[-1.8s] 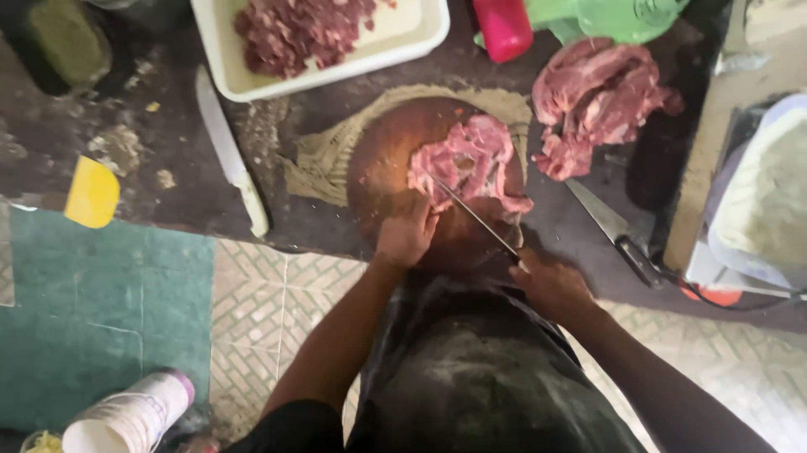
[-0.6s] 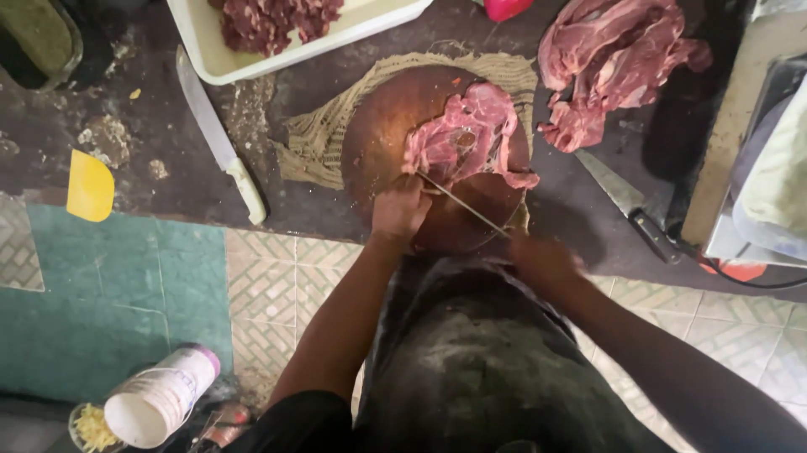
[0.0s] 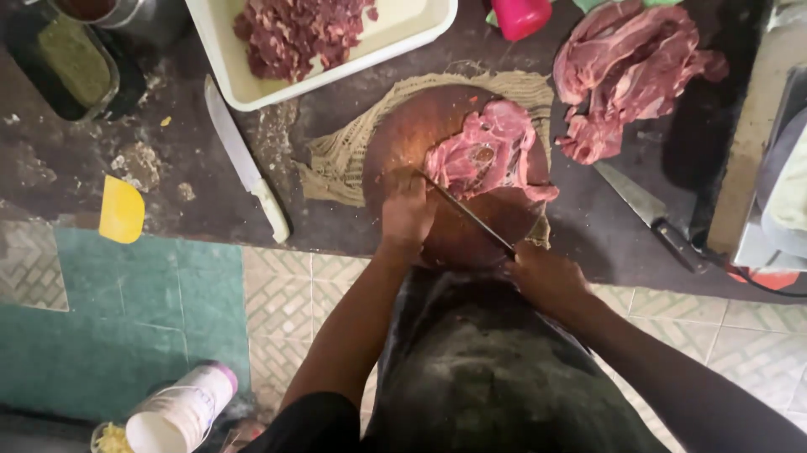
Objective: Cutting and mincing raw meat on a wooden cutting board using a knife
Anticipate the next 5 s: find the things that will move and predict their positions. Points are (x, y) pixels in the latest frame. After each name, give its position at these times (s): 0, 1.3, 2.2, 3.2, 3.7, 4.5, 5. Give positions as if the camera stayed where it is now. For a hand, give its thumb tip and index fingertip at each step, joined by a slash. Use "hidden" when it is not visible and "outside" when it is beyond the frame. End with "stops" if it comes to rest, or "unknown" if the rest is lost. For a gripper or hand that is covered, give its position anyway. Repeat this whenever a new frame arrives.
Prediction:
long knife with white handle: (482, 226) (513, 191) (537, 235) (531, 213) (523, 221) (511, 224) (501, 217)
flat slab of raw meat: (487, 151) (506, 141) (507, 135) stops
small portion of raw meat: hidden hidden hidden hidden (447, 164) (455, 213) (455, 206)
left hand: (434, 189)/(423, 187) (475, 173)/(470, 144) (491, 161)/(463, 134) (451, 207)/(450, 205) (458, 176)/(454, 152) (455, 210)/(447, 200) (453, 188)/(441, 179)
right hand: (502, 263)/(520, 260) (524, 232)/(537, 214) (562, 292)/(570, 283) (554, 269)/(566, 252) (549, 271)/(560, 251) (533, 270)/(543, 254) (527, 271)/(538, 250)

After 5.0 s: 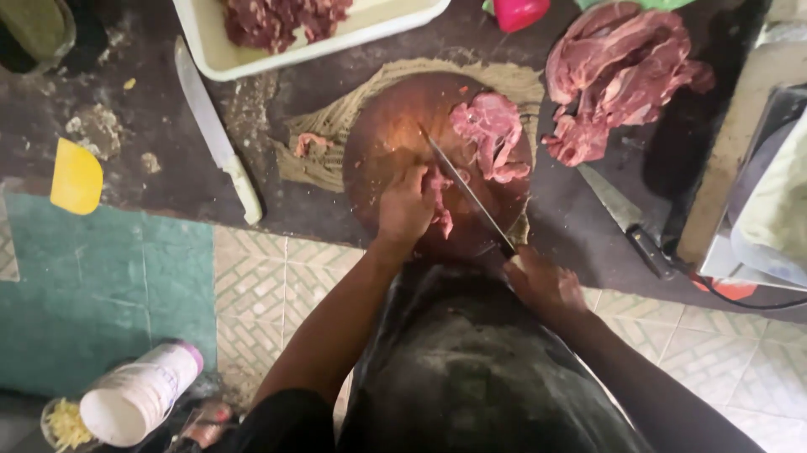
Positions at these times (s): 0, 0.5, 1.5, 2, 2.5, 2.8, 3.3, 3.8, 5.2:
long knife with white handle: (484, 216) (484, 211) (435, 189) (458, 224) (465, 236) (411, 189) (414, 195) (496, 225) (495, 244)
small portion of raw meat: (439, 201) (427, 189) (413, 172) (422, 177) (423, 190) (428, 188) (431, 183) (425, 203) (436, 188)
left hand: (438, 183)/(426, 173) (397, 166)/(391, 162) (433, 186)/(428, 185) (431, 202)/(423, 199) (424, 204)/(420, 203) (424, 206)/(415, 204) (417, 218)/(418, 210) (419, 220)/(439, 181) (445, 192)/(439, 181)
right hand: (505, 273)/(517, 253) (495, 260)/(509, 249) (460, 228)/(472, 211) (480, 261)/(497, 257) (489, 263)/(493, 253) (443, 220)/(447, 205) (451, 226)/(450, 210) (513, 280)/(530, 278) (527, 291)/(538, 284)

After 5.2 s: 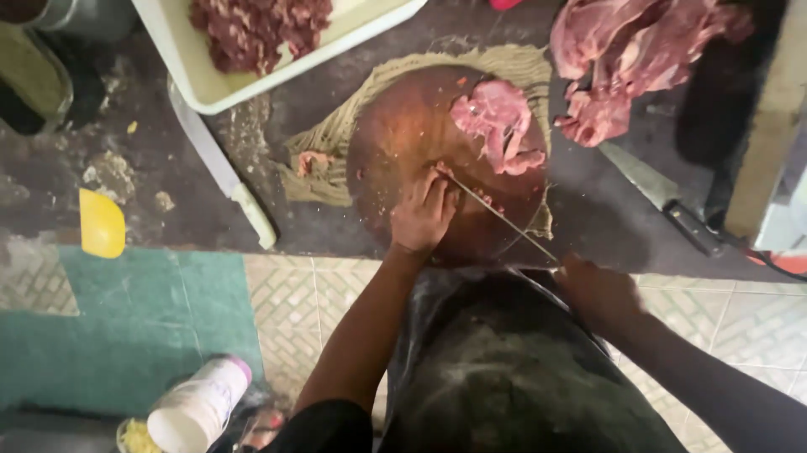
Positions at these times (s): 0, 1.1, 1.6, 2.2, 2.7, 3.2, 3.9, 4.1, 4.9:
long knife with white handle: (517, 230) (495, 225) (479, 202) (452, 199) (440, 190) (423, 178) (466, 218) (427, 183) (414, 185)
small portion of raw meat: (444, 182) (439, 183) (433, 160) (427, 180) (418, 154) (415, 153) (422, 165) (423, 152) (422, 151)
left hand: (454, 186)/(446, 175) (446, 196)/(438, 181) (442, 184)/(437, 176) (444, 197)/(434, 187) (435, 190)/(427, 185) (433, 192)/(429, 191) (423, 201)/(416, 196) (425, 196)/(417, 195) (424, 203)/(417, 201)
right hand: (557, 277)/(569, 267) (521, 256)/(541, 251) (514, 245)/(524, 239) (489, 230)/(489, 209) (484, 228)/(490, 215) (465, 218)/(473, 199) (503, 249)/(516, 239) (467, 217)/(467, 192) (463, 220)/(460, 202)

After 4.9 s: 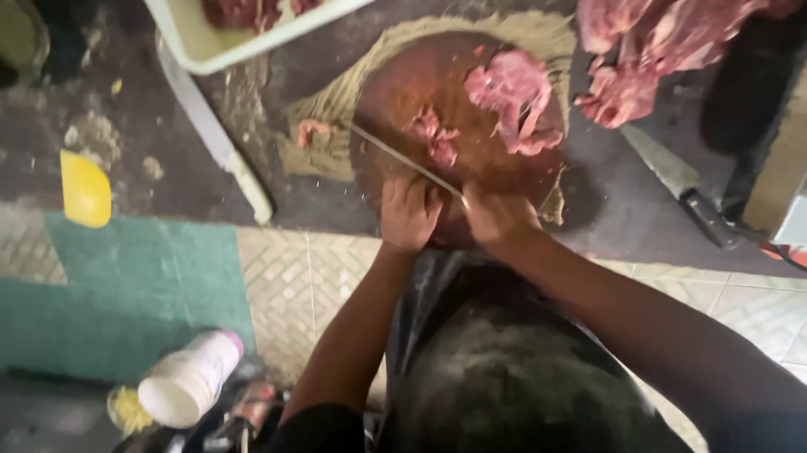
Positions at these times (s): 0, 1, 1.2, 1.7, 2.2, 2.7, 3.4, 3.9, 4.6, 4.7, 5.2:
long knife with white handle: (426, 174) (503, 226) (482, 229) (494, 237) (446, 216) (419, 211) (477, 145) (445, 217) (501, 198) (555, 198) (607, 201)
flat slab of raw meat: (514, 97) (514, 97) (514, 97) (514, 97) (514, 97) (514, 97) (514, 97) (514, 97) (514, 97) (514, 97) (522, 125)
small portion of raw meat: (436, 138) (437, 149) (436, 165) (436, 166) (431, 158) (432, 160) (428, 168) (425, 184) outside outside outside
left hand: (435, 194)/(428, 191) (430, 198)/(424, 194) (426, 213)/(421, 212) (428, 208)/(420, 206) (416, 211)/(414, 211) (413, 217)/(411, 217) (426, 209)/(394, 182) (441, 177)/(413, 153) outside outside (514, 126)/(522, 99)
right hand: (475, 213)/(473, 194) (542, 275)/(554, 252) (518, 264)/(526, 246) (530, 274)/(548, 267) (492, 249)/(498, 236) (455, 238)/(459, 221) (521, 193)/(523, 176) (453, 266)/(468, 242) (508, 266)/(513, 233) (535, 271)/(538, 247) (574, 284)/(581, 277)

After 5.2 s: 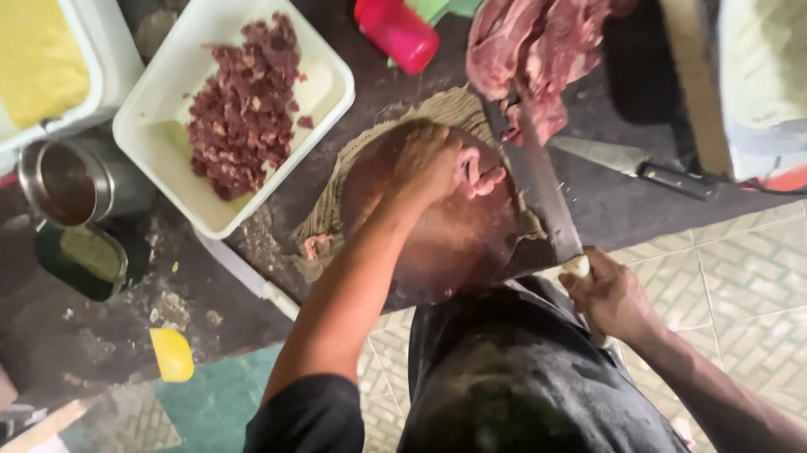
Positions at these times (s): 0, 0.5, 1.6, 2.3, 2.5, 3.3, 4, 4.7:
long knife with white handle: (552, 201) (510, 224) (510, 246) (480, 232) (479, 246) (473, 250) (449, 250) (406, 247)
flat slab of raw meat: (462, 170) (440, 211) (459, 189) (459, 182) stops
left hand: (459, 171)/(454, 149) (437, 225)/(417, 211) (436, 222)/(426, 217) (427, 241)/(405, 231) (432, 240)/(428, 236) (430, 246)/(426, 245) (426, 250)/(420, 248) (424, 254)/(422, 258)
right hand: (559, 282)/(566, 272) (559, 283)/(560, 274) (556, 294)/(565, 289) (529, 276)/(535, 255) (522, 278)/(529, 263) (514, 278)/(515, 262) (495, 269)/(493, 260) (448, 258)/(444, 250)

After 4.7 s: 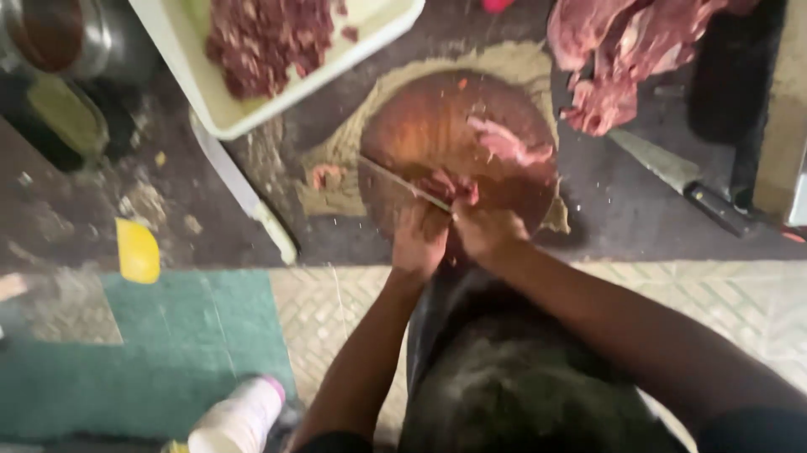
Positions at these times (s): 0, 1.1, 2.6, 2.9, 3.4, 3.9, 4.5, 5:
long knife with white handle: (422, 194) (543, 259) (496, 197) (498, 207) (492, 203) (429, 178) (486, 211) (419, 183)
small chunk of raw meat: (448, 191) (459, 191) (442, 174) (442, 179) (447, 174) (448, 175) (449, 189) (448, 179)
left hand: (443, 205)/(439, 209) (448, 199)/(457, 184) (443, 178)/(442, 175) (447, 189)/(439, 174) (447, 180)/(445, 174) (436, 190)/(436, 192) (448, 207)/(433, 193) (437, 198)/(436, 203)
right hand: (464, 217)/(461, 208) (590, 306)/(594, 288) (539, 252)/(519, 209) (538, 271)/(529, 220) (517, 265)/(499, 211) (472, 224)/(455, 187) (531, 263)/(509, 222) (480, 236)/(449, 193)

